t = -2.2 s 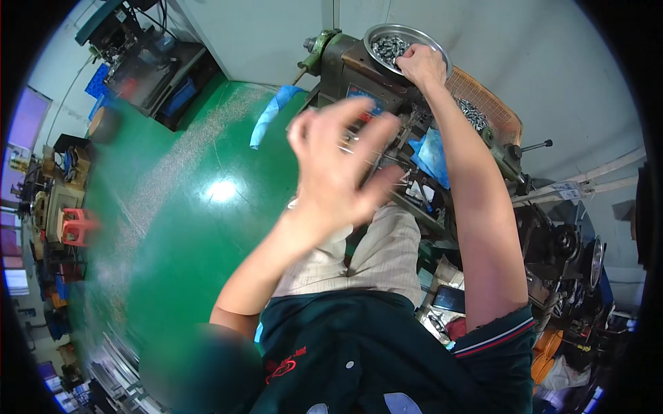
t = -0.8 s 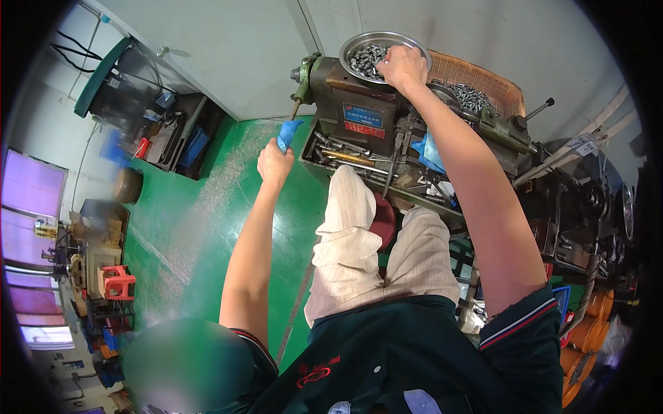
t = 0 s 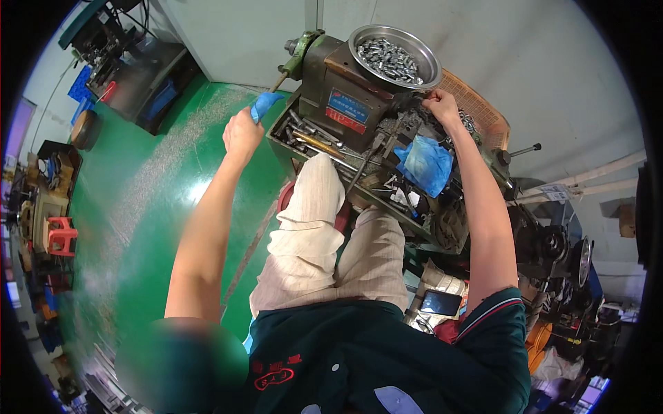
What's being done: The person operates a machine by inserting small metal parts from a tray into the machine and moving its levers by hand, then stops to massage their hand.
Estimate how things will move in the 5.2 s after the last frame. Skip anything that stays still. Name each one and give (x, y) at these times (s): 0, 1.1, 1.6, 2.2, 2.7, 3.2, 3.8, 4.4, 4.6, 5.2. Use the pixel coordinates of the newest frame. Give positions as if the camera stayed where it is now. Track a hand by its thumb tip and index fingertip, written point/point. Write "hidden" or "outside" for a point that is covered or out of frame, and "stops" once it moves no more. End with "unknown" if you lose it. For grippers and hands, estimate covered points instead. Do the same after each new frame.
lever with blue-wrapped handle: (265, 101) (267, 104) (242, 93) (243, 92) (244, 93) (243, 93) (243, 93) (241, 94) (242, 95) (269, 103)
metal lever with black knob: (524, 151) (524, 151) (524, 151) (521, 165) (517, 181) (517, 181) (516, 182) (520, 144) stops
small metal part: (423, 96) (414, 107) hidden hidden hidden hidden hidden hidden hidden hidden
left hand: (257, 121)/(250, 116) (261, 124)/(254, 120) (222, 112)/(226, 107) (222, 113)/(225, 108) (222, 113)/(227, 107) (223, 113)/(227, 107) (223, 114)/(227, 106) (220, 112)/(225, 105) (222, 114)/(226, 107) (261, 128)/(254, 118)
right hand: (422, 102)/(425, 100) (414, 108)/(413, 98) (415, 108)/(414, 95) (530, 160)/(534, 167) (525, 196)/(531, 212) (524, 195)/(530, 212) (522, 196)/(528, 213) (441, 105)/(444, 104) (419, 103)/(424, 101) (415, 106)/(412, 95)

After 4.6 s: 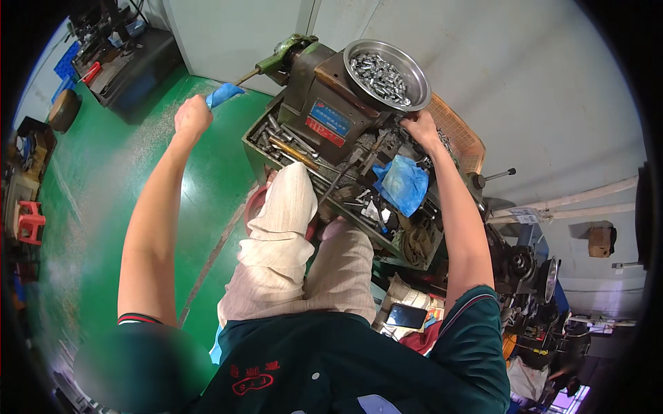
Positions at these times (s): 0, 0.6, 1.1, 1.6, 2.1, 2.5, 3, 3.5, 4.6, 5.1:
lever with blue-wrapped handle: (225, 93) (254, 106) (253, 105) (252, 105) (252, 106) (254, 106) (253, 106) (236, 98) (224, 92) (226, 92)
metal lever with black knob: (500, 175) (500, 175) (500, 175) (500, 175) (500, 175) (500, 175) (500, 175) (500, 175) (489, 201) (488, 201)
small metal part: hidden hidden hidden hidden (442, 90) (405, 122) hidden hidden hidden hidden
left hand: (201, 110)/(206, 104) (239, 131)/(234, 119) (240, 128)/(235, 119) (239, 129)/(233, 120) (241, 129)/(233, 121) (242, 129)/(234, 121) (241, 129)/(233, 121) (212, 114)/(218, 108) (201, 109)/(206, 102) (201, 110)/(207, 103)
right hand: (401, 120)/(406, 119) (396, 123)/(395, 112) (446, 98)/(447, 98) (410, 102)/(412, 98) (443, 93)/(443, 89) (404, 122)/(405, 118) (399, 127)/(397, 117) (398, 127)/(397, 115) (496, 215)/(502, 228) (494, 215)/(499, 230)

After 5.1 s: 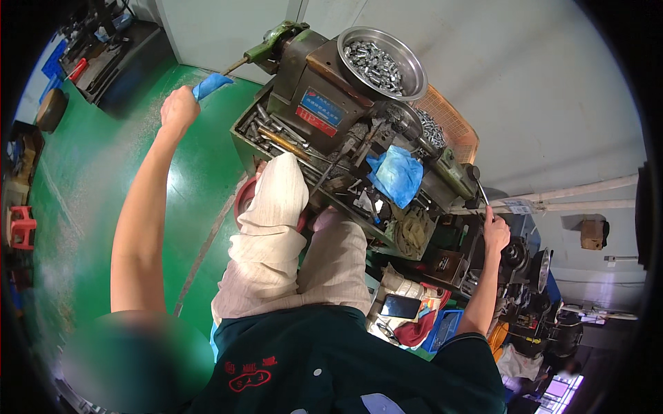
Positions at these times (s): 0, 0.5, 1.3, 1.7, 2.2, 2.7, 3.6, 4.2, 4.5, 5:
lever with blue-wrapped handle: (213, 83) (214, 82) (212, 82) (220, 90) (244, 94) (239, 96) (239, 96) (239, 96) (238, 96) (212, 82)
metal lever with black knob: (483, 193) (483, 194) (498, 174) stops
small metal part: hidden hidden hidden hidden hidden hidden (417, 101) (392, 113) hidden hidden
left hand: (188, 103)/(194, 94) (188, 102)/(194, 94) (187, 101)/(193, 93) (200, 111)/(202, 103) (226, 121)/(220, 111) (225, 121)/(220, 110) (226, 119)/(220, 110) (225, 119)/(219, 111) (224, 119)/(219, 110) (186, 101)/(190, 97)
right hand: (488, 206)/(493, 221) (487, 206)/(492, 223) (430, 123)/(433, 120) (393, 112)/(395, 108) (415, 109)/(419, 108) (404, 74)/(406, 68) (421, 98)/(422, 95) (392, 115)/(392, 107) (389, 115)/(388, 103) (416, 106)/(418, 109)

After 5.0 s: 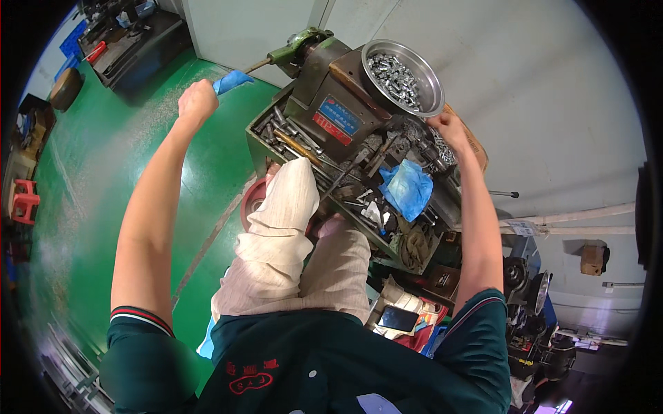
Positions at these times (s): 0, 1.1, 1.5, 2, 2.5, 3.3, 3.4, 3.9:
lever with blue-wrapped handle: (233, 80) (233, 80) (234, 79) (231, 81) (231, 81) (262, 98) stops
metal lever with black knob: (503, 194) (488, 215) (488, 215) (490, 214) (503, 191) stops
left hand: (205, 95)/(209, 91) (206, 96)/(212, 91) (208, 97)/(213, 90) (207, 98)/(212, 89) (205, 97)/(209, 92) (245, 121)/(241, 107) stops
right hand: (429, 122)/(431, 125) (493, 230)/(496, 245) (493, 230)/(495, 245) (493, 230)/(495, 243) (420, 132)/(423, 130) (407, 127)/(407, 117) (412, 127)/(412, 121) (406, 140)/(402, 134)

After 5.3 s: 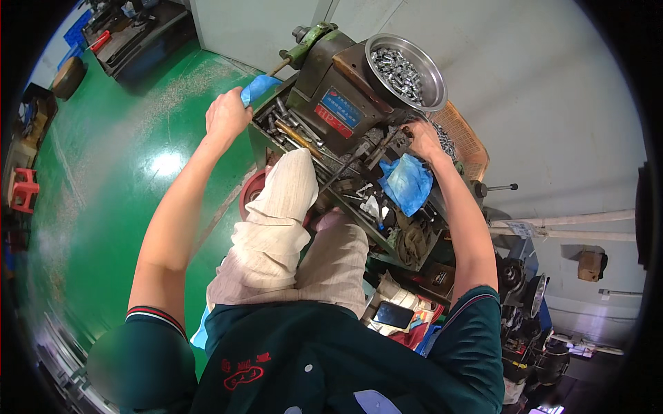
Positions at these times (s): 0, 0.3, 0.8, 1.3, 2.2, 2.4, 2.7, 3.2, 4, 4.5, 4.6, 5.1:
lever with blue-wrapped handle: (261, 86) (259, 87) (258, 87) (259, 87) (261, 86) (260, 87) (260, 86) (259, 86) (250, 79) (239, 68) (237, 70) (233, 71)
metal lever with black knob: (501, 187) (501, 187) (501, 187) (501, 187) (501, 187) (501, 187) (501, 187) (501, 187) (501, 187) (501, 187) (501, 187) (487, 208)
small metal part: hidden hidden hidden hidden (464, 102) (429, 115) (416, 124) hidden hidden hidden hidden hidden
right hand: (402, 138)/(399, 129) (409, 134)/(407, 126) (447, 90)/(453, 91) (409, 98)/(413, 99) (465, 94)/(462, 95) (433, 115)/(434, 115) (414, 124)/(418, 123) (407, 124)/(410, 121) (406, 124)/(406, 116) (468, 131)/(471, 134) (487, 152)/(492, 158) (496, 227)/(497, 240)

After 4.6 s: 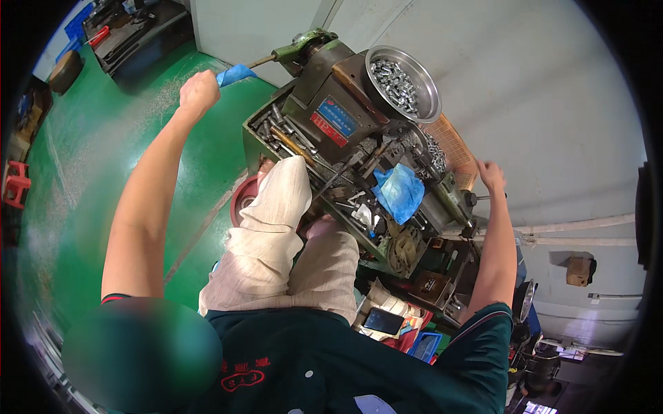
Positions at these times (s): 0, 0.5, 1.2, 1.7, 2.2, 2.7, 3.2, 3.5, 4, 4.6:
lever with blue-wrapped handle: (236, 73) (232, 74) (235, 74) (235, 74) (235, 74) (239, 79) (261, 93) stops
metal lever with black knob: (485, 197) (480, 217) (477, 221) (477, 221) (495, 202) stops
small metal part: hidden hidden hidden hidden hidden hidden hidden hidden (403, 93) (400, 75)
left hand: (208, 87)/(211, 85) (206, 87)/(211, 82) (207, 88)/(211, 84) (207, 88)/(212, 84) (209, 87)/(213, 82) (214, 96)/(217, 90) (245, 114)/(241, 100) stops
right hand: (478, 163)/(482, 168) (486, 236)/(487, 248) (483, 238)/(483, 253) (481, 239)/(482, 254) (465, 169)/(469, 166) (406, 136)/(409, 135) (402, 130)/(405, 123) (435, 131)/(440, 130) (388, 95)/(392, 90) (409, 78)/(407, 77)

